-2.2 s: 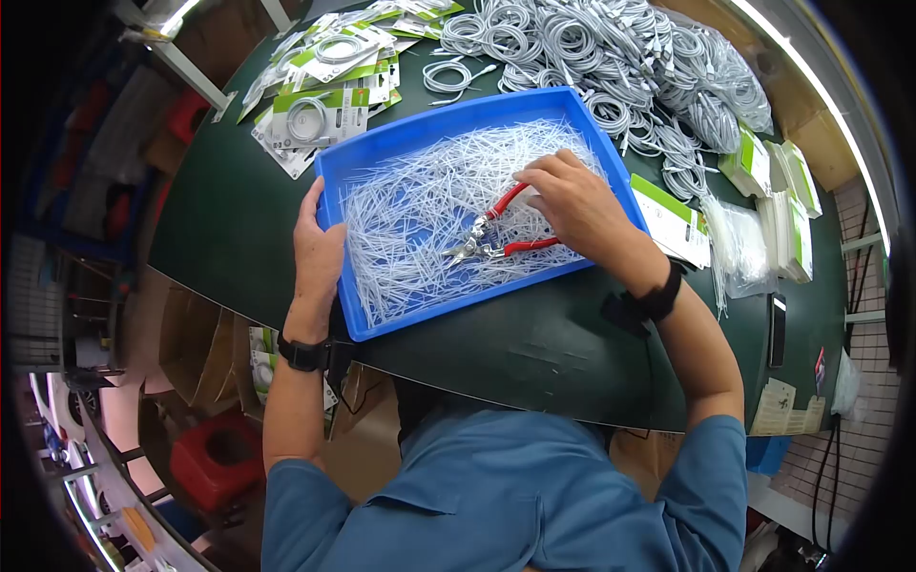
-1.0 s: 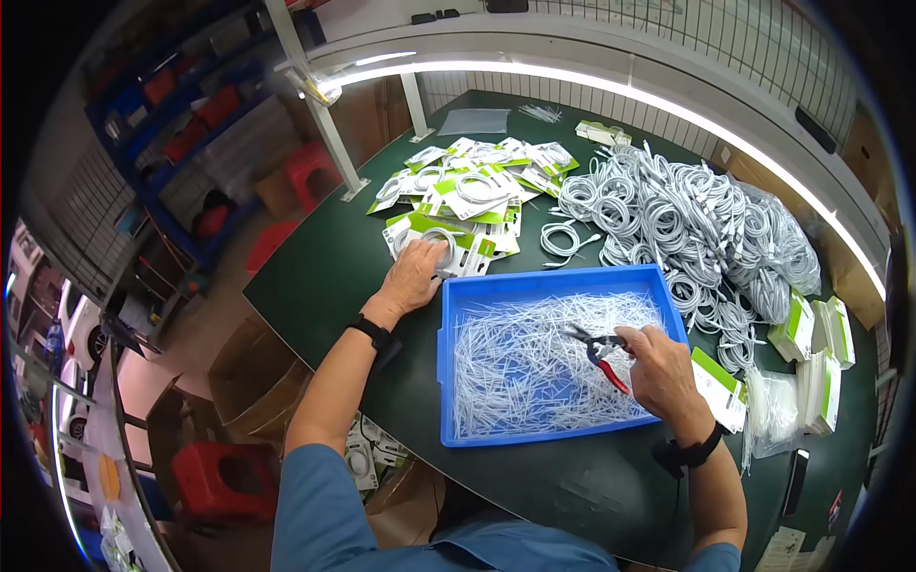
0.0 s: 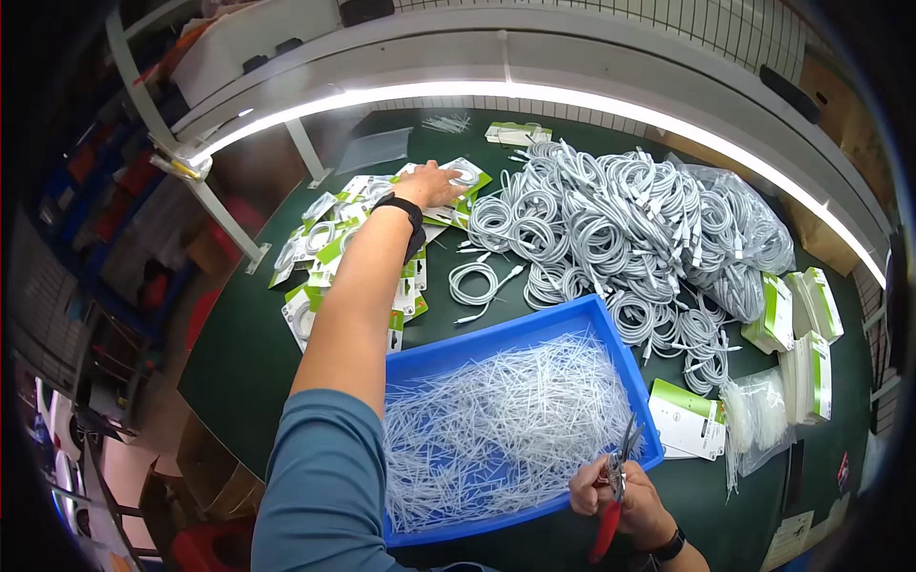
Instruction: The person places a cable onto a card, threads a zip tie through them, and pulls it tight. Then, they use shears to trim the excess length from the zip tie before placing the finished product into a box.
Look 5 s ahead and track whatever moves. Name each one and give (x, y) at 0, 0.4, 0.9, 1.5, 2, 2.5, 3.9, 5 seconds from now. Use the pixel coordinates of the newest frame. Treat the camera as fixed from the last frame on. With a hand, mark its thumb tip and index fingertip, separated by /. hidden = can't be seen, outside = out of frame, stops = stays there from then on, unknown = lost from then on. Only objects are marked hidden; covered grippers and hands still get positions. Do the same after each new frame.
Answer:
red-handled shears: (615, 486) (608, 484) (619, 493) (536, 488) (517, 480) (577, 446) (567, 456) (543, 513)
green and white card with coiled cable: (303, 315) (303, 315) (303, 315) (303, 315) (303, 315) (303, 315) (275, 389) (472, 520)
green and white card with coiled cable: (461, 177) (448, 185) (403, 218) (414, 219) stops
left hand: (463, 191)/(459, 174) (436, 199)/(431, 182) (394, 235)/(391, 214) (562, 519)/(563, 463) (535, 490)/(530, 450) (323, 426)/(324, 392) (277, 376)/(276, 364) (448, 502)/(447, 466)
right hand: (599, 496)/(591, 495) (592, 502)/(574, 497) (599, 503)/(570, 498) (558, 490)/(534, 471) (523, 518)/(536, 455) (553, 482)/(560, 427) (565, 492)/(556, 425) (551, 540)/(564, 496)

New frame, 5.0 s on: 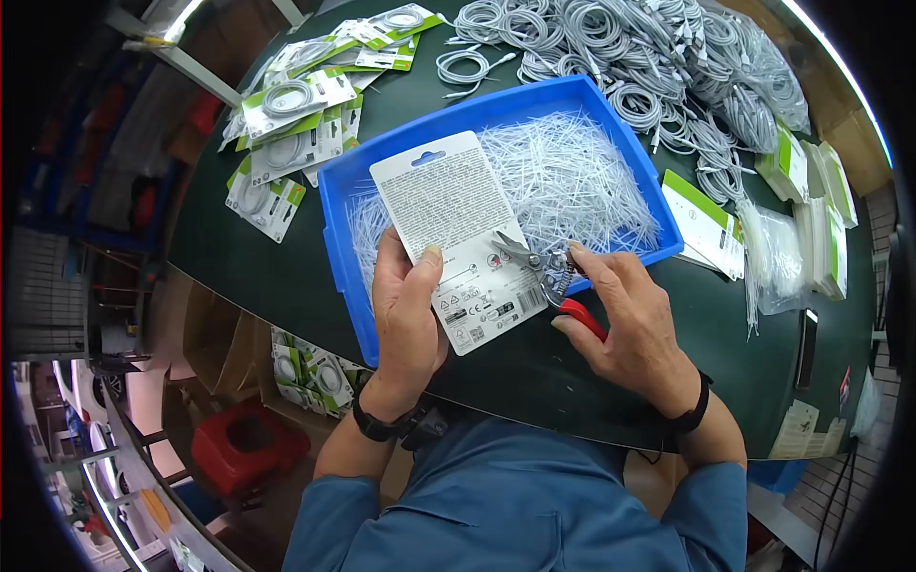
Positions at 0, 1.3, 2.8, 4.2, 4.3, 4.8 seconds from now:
red-handled shears: (551, 276) (555, 283) (536, 298) (536, 312) (537, 313) (537, 326)
green and white card with coiled cable: (457, 243) (476, 253) (492, 254) (438, 248) (438, 249) (445, 252)
left hand: (430, 247)/(429, 207) (464, 247)/(452, 216) (462, 244)/(474, 211) (392, 241)/(410, 213) (391, 242)/(409, 213) (413, 242)/(420, 215)
right hand: (564, 324)/(576, 246) (565, 325)/(577, 260) (549, 345)/(545, 269) (554, 355)/(547, 285) (553, 355)/(547, 287) (548, 364)/(546, 302)

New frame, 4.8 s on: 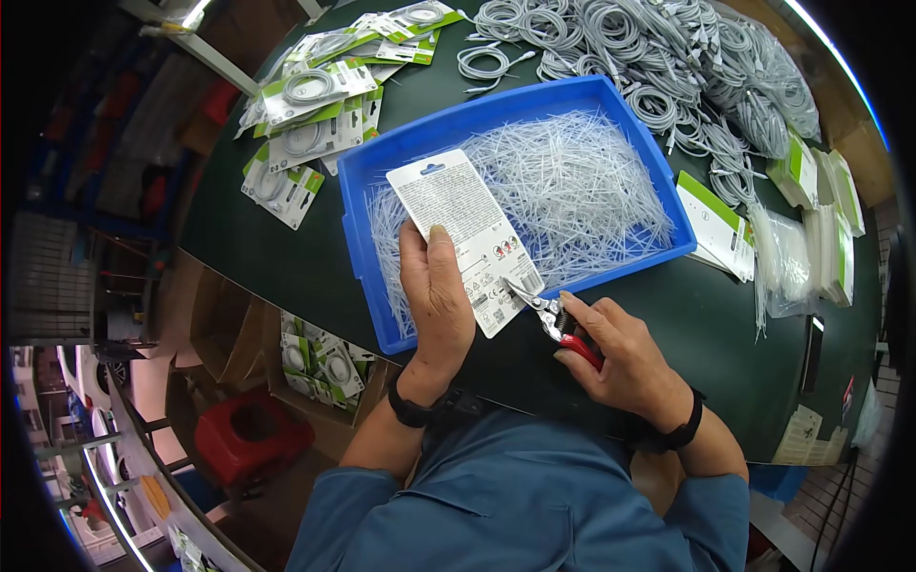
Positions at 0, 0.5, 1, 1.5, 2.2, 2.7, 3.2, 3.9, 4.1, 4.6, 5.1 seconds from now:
red-handled shears: (554, 317) (602, 255) (503, 346) (501, 348) (536, 317) (576, 346) (582, 348) (584, 366) (585, 375) (589, 372) (653, 311)
green and white card with coiled cable: (467, 240) (421, 229) (351, 290) (353, 288) (371, 288) (463, 301) (468, 293) (445, 309) (445, 313) (433, 312) (305, 320)
left hand: (436, 229)/(443, 204) (390, 224)/(412, 209) (375, 233)/(397, 271) (369, 231)/(392, 268) (386, 229)/(396, 250) (480, 247)/(490, 259) (477, 252)/(496, 260) (457, 224)/(470, 276) (454, 222)/(468, 281) (437, 214)/(463, 287) (294, 213)/(321, 286)
right hand: (564, 356)/(564, 294) (604, 306)/(608, 218) (534, 392)/(512, 320) (535, 389)/(516, 322) (553, 353)/(542, 290) (531, 333)/(552, 313) (530, 326)/(556, 316) (526, 360)/(550, 349) (531, 367)/(552, 359) (528, 371)/(555, 357) (570, 328)/(608, 317)

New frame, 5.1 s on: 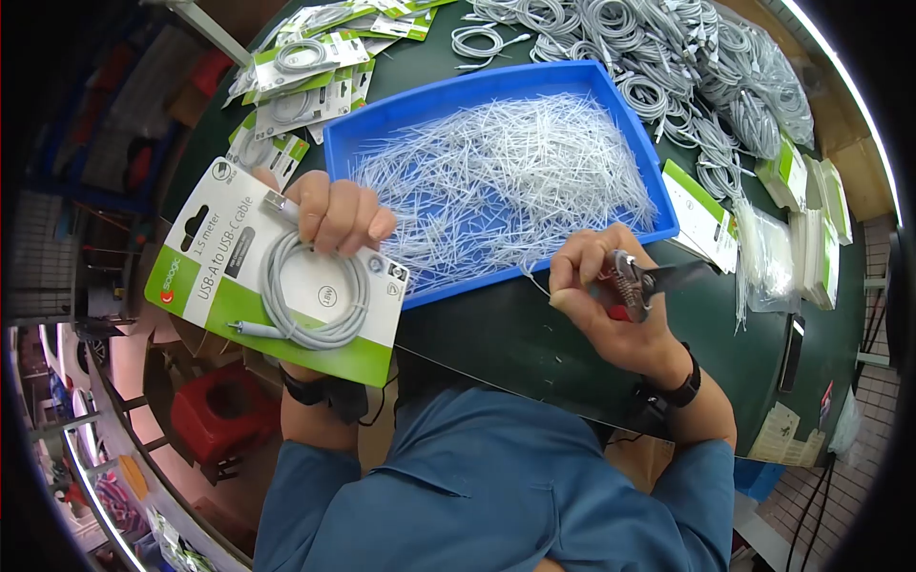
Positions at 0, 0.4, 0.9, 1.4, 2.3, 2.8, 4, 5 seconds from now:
red-handled shears: (634, 283) (576, 172) (567, 185) (575, 183) (555, 207) (560, 194) (559, 246) (554, 266)
green and white card with coiled cable: (279, 275) (236, 246) (222, 324) hidden hidden hidden hidden hidden
green and white card with coiled cable: (308, 59) (308, 59) (308, 59) (308, 59) (311, 59) (299, 43) (468, 209) (486, 213)
left hand: (276, 167)/(298, 240) (208, 233)/(228, 222) (209, 328)/(207, 315) (241, 296)/(223, 303) (313, 89)/(310, 53) (324, 45)/(305, 32) (450, 207)/(448, 167) (454, 192)/(477, 173)
right hand: (548, 296)/(588, 286) (548, 194)/(549, 169) (557, 209)/(549, 164) (568, 201)/(561, 157) (553, 247)/(549, 179) (560, 230)/(555, 173) (565, 294)/(580, 215) (560, 312)/(567, 236)

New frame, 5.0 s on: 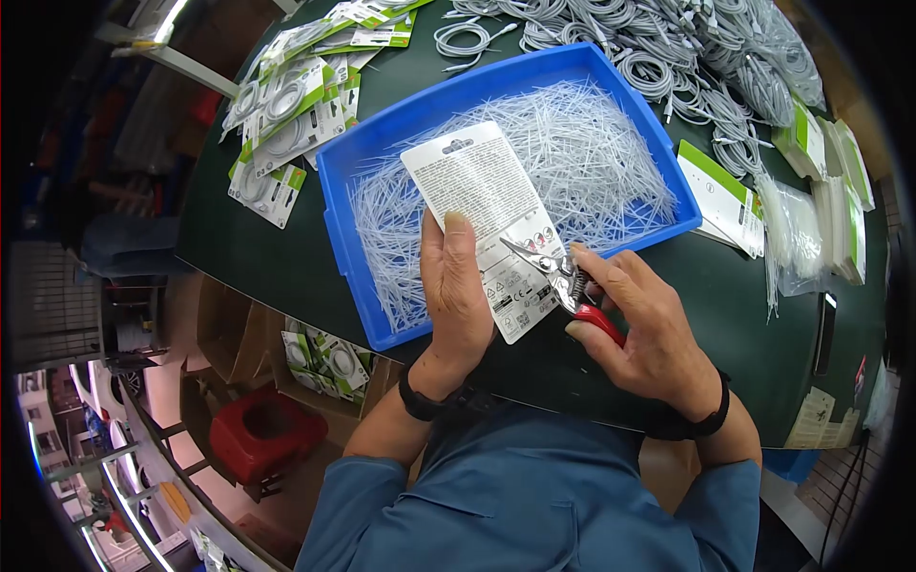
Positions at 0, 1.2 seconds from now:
red-handled shears: (567, 280) (581, 298)
green and white card with coiled cable: (490, 229) (455, 219)
left hand: (448, 215)/(473, 187) (399, 208)/(437, 178)
right hand: (577, 329)/(578, 247) (589, 339)/(587, 264)

